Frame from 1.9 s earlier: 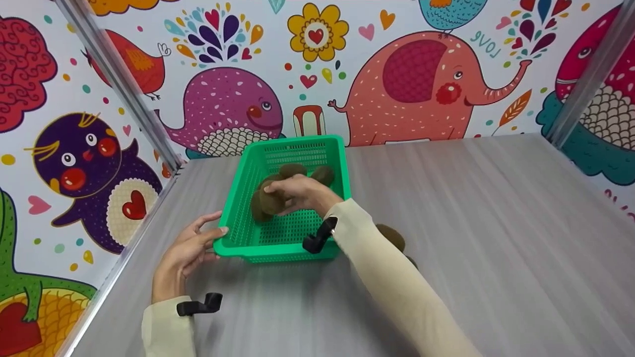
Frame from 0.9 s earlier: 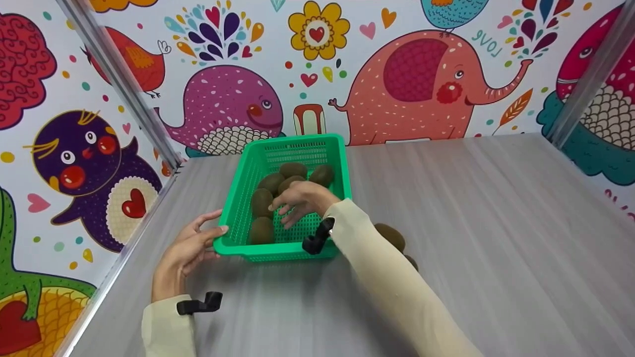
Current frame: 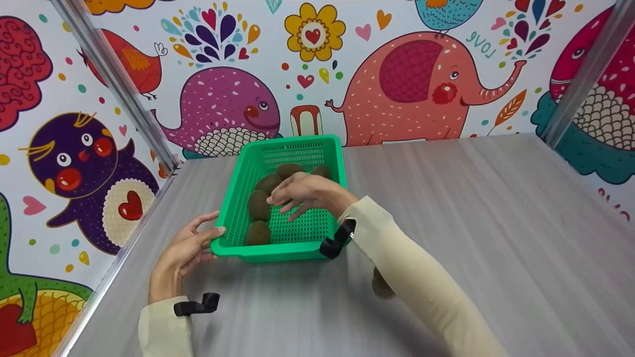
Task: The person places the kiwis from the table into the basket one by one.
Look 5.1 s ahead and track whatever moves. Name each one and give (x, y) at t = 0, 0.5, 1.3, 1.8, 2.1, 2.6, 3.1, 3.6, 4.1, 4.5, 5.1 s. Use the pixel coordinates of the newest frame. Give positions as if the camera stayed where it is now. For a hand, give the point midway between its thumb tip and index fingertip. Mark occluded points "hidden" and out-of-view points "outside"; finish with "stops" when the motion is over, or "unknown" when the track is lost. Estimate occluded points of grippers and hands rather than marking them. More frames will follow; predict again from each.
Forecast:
right hand: (268, 205) (285, 204) (317, 202) (343, 201) (353, 205) (363, 213) (372, 218) (372, 230) (372, 235) (373, 235) (374, 225)

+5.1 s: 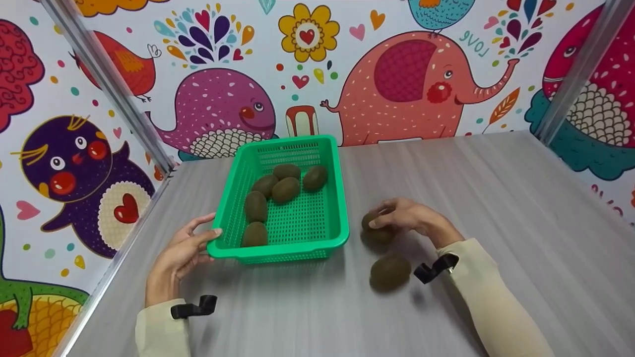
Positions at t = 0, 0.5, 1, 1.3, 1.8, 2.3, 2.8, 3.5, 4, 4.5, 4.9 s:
brown kiwi: (378, 227) (375, 216) (373, 210) (371, 204) (358, 194) (343, 185) (323, 173) (293, 186) (289, 195) (288, 201) (283, 208)
right hand: (371, 224) (370, 211) (369, 203) (366, 197) (355, 185) (339, 175) (318, 166) (290, 178) (293, 185) (294, 190) (295, 190)

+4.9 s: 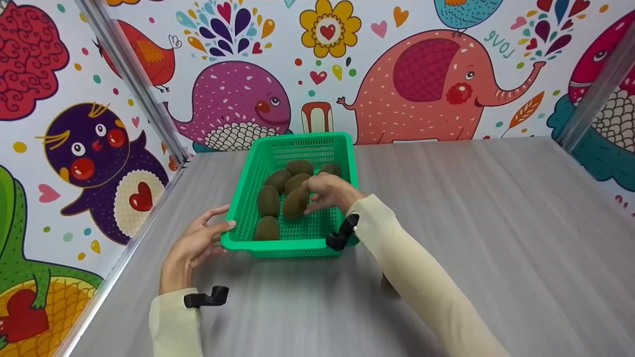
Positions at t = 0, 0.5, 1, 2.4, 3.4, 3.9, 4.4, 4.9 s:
brown kiwi: (388, 284) (388, 284) (388, 284) (388, 284) (388, 284) (388, 284) (388, 284) (416, 276)
right hand: (309, 186) (306, 184) (303, 195) (358, 220) (386, 244) (397, 258) (404, 266) (402, 273)

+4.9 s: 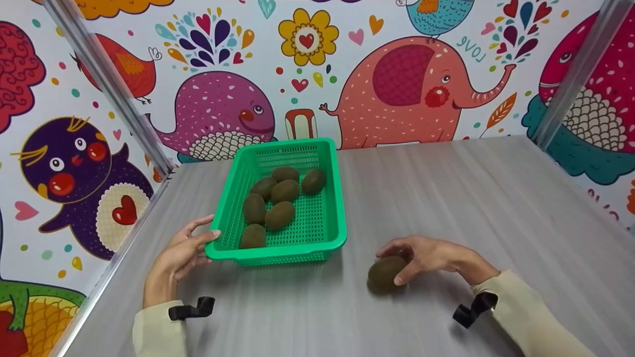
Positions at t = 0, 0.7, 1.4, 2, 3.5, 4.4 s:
brown kiwi: (387, 275) (384, 268) (383, 249) (381, 244) (345, 191) (315, 177)
right hand: (387, 274) (382, 269) (382, 249) (380, 243) (347, 188) (317, 173)

